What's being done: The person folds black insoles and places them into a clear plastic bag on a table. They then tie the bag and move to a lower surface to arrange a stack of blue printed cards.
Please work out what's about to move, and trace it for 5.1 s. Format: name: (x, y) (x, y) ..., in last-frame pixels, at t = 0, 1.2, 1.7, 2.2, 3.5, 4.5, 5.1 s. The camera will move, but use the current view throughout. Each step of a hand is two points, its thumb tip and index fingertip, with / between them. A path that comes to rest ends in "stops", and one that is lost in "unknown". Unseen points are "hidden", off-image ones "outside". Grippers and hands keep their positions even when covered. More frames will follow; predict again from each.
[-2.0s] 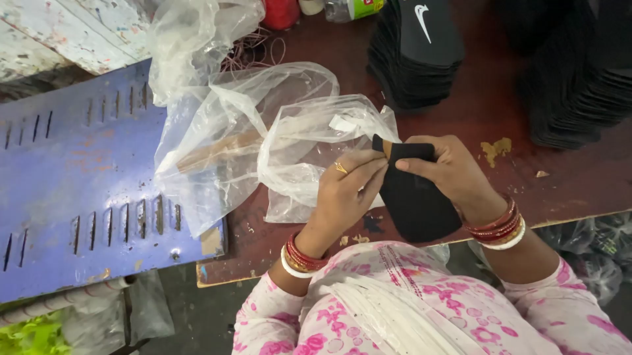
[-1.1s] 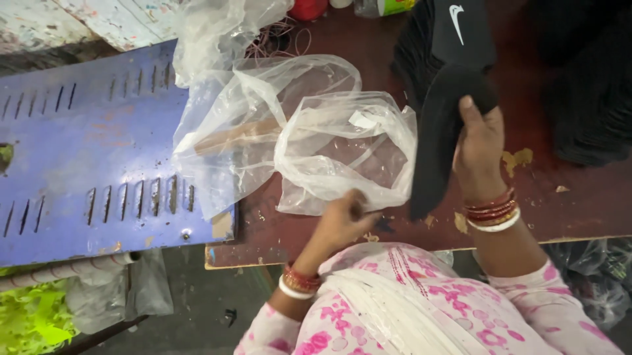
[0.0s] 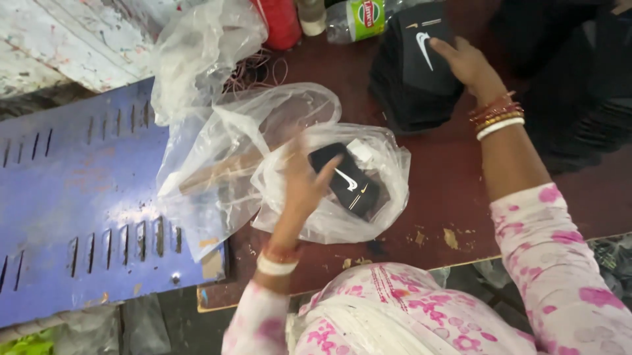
clear plastic bag: (334, 184) (334, 184) (324, 213) (345, 183) (352, 177) (355, 185) (338, 185)
thick bundle of black logo insoles: (420, 59) (377, 140) (345, 183) (355, 165) (368, 178) (368, 178) hidden
short bundle of black logo insoles: (415, 110) (415, 110) (415, 110) (415, 110) (396, 85) (358, 163) (343, 199)
left hand: (338, 163)/(302, 134) (322, 147)/(325, 129) (293, 204)/(284, 177) (305, 218)/(294, 172) (390, 98)/(375, 89) (285, 168)/(297, 165) (279, 242)/(264, 204)
right hand: (445, 49)/(463, 33) (378, 164)/(372, 130) (344, 200)/(343, 145) (356, 176)/(363, 124) (403, 82)/(398, 99) (359, 194)/(363, 159) (306, 219)/(298, 169)

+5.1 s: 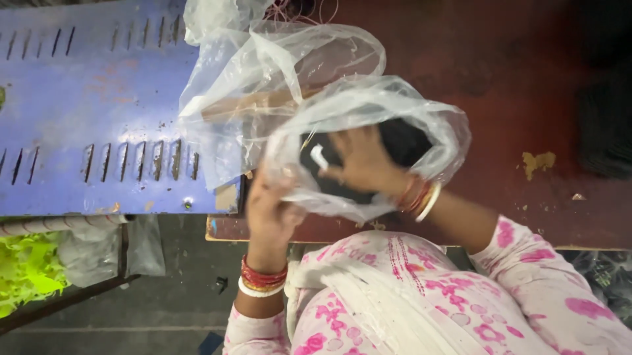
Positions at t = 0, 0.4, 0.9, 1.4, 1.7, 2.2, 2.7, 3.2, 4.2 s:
clear plastic bag: (365, 146) (331, 152) (270, 164) (248, 146) stops
short bundle of black logo insoles: (370, 158) (330, 156) stops
tall black insole stack marked 7: (607, 118) (607, 118) (607, 118) (584, 106) (612, 109) outside (631, 113) stops
black insole marked 9: hidden hidden hidden outside outside outside outside outside (455, 126)
thick bundle of black logo insoles: hidden hidden (582, 2) (582, 2) (582, 2) (582, 2) outside (580, 20) (591, 167)
bundle of black logo insoles: hidden hidden (571, 43) (571, 43) (571, 43) (571, 43) (531, 47) (524, 76) (477, 205)
left hand: (300, 185)/(289, 144) (256, 161)/(222, 133) (268, 210)/(255, 205) (512, 204)/(516, 195) (454, 184)/(457, 174) (484, 146)/(486, 135) (494, 29)/(486, 24) (484, 58)/(486, 60) (405, 121)/(398, 116)
right hand: (323, 175)/(328, 120) (336, 198)/(311, 162) (459, 165)/(459, 150) (473, 109)/(503, 99) (493, 107)/(529, 97) (553, 81)/(565, 79) (556, 82)/(558, 77) (536, 94)/(528, 82) (510, 174)/(500, 167)

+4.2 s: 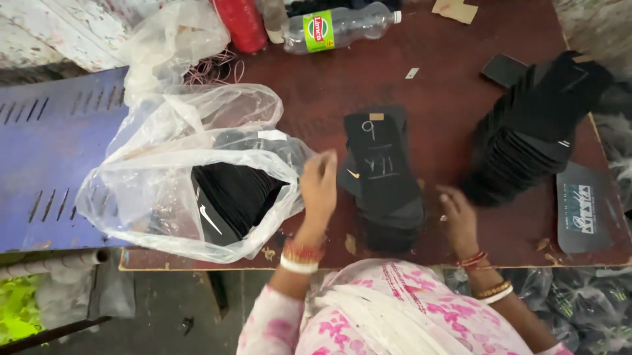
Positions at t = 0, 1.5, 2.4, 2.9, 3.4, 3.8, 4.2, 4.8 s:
black insole marked 9: (380, 158) (387, 217) (392, 253) (398, 248) (398, 253) (426, 249) (433, 153) (403, 155)
left hand: (333, 158)/(329, 154) (383, 215)/(381, 204) (354, 222)/(354, 220) (375, 246)/(349, 235) (354, 217)/(354, 211) (391, 268)/(393, 271) (317, 221)/(312, 204) (343, 238)/(343, 229)
right hand: (444, 197)/(436, 191) (395, 212)/(398, 205) (391, 227)/(390, 220) (401, 214)/(396, 210) (396, 226)/(391, 221) (449, 214)/(440, 224) (451, 100)/(459, 73) (468, 110)/(466, 99)

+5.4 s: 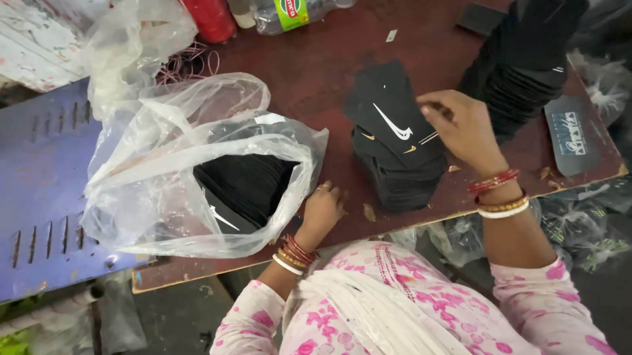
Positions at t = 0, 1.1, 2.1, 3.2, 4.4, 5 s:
black insole marked 9: (393, 118) (393, 118) (393, 118) (400, 144) (405, 140) (214, 192)
thick bundle of black logo insoles: (397, 148) (397, 148) (397, 148) (400, 138) (394, 144) (218, 175)
left hand: (345, 196)/(338, 196) (365, 170)/(349, 161) (358, 142)/(358, 137) (385, 163)/(365, 127) (311, 159)/(281, 128) (165, 123)/(179, 127)
right hand: (425, 109)/(423, 97) (450, 102)/(450, 94) (535, 217)/(532, 217) (412, 170)/(415, 141) (434, 151)/(409, 137) (268, 192)/(265, 141)

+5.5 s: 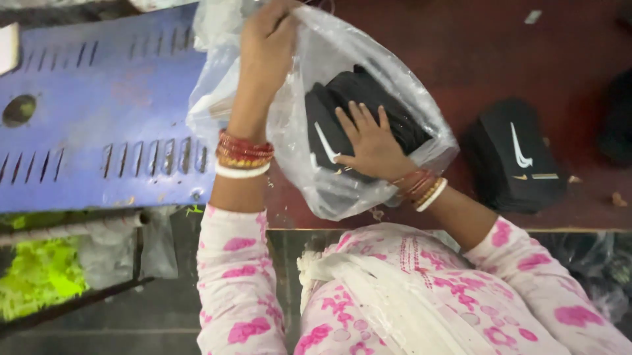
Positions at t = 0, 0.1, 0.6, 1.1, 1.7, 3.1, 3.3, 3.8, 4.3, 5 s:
clear plastic bag: (355, 118) (352, 122) (383, 125) (383, 125) (383, 125) (408, 136) (413, 136) (392, 136) (439, 147) (425, 181)
black insole marked 9: (331, 138) (333, 138) (366, 150) (366, 150) (366, 150) hidden hidden hidden hidden hidden
thick bundle of black logo insoles: (360, 123) (363, 121) (413, 134) (413, 134) (413, 134) hidden hidden hidden hidden hidden
bundle of black logo insoles: (515, 155) (515, 155) (494, 164) (489, 171) (556, 132) (396, 131) (396, 136) (368, 151) (410, 157) (406, 188)
left hand: (293, 19)/(303, 9) (291, 33)/outside (477, 184)/(470, 197) (488, 193)/(472, 175) (326, 124)/(257, 114) (315, 172)/(321, 162) (329, 169)/(336, 174) (263, 165)/(270, 179) (246, 168)/(249, 202) (349, 186)/(332, 170)
right hand: (336, 162)/(341, 109) (343, 162)/(346, 119) (505, 159)/(511, 156) (492, 182)/(497, 152) (566, 171)/(535, 142) (388, 166)/(388, 103) (371, 189)/(364, 134) (522, 26)/(525, 20) outside (481, 152)/(462, 115)

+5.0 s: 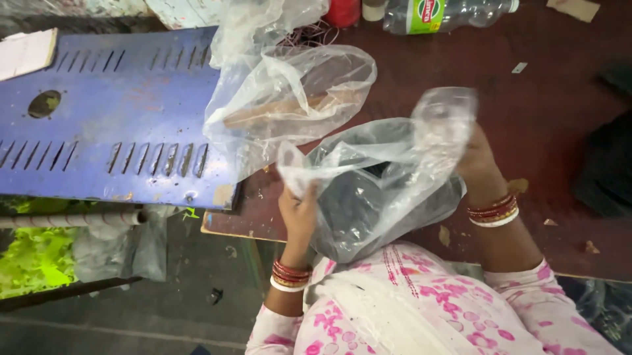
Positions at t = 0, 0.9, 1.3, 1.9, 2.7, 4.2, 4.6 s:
clear plastic bag: (380, 182) (397, 194) (386, 193) (394, 190) (386, 195) (386, 183) (382, 184)
bundle of black logo insoles: (370, 192) (390, 197) (383, 193) (391, 194) (383, 200) (384, 189) (377, 189)
left hand: (320, 188)/(309, 174) (351, 226)/(324, 158) (301, 183)/(313, 193) (381, 209)/(344, 155) (382, 183)/(388, 167) (362, 225)/(356, 222) (370, 211)/(376, 202)
right hand: (437, 163)/(424, 130) (496, 160)/(455, 132) (472, 151)/(462, 165) (389, 198)/(383, 184) (389, 188)/(382, 156) (383, 145)/(400, 142) (386, 142)/(399, 143)

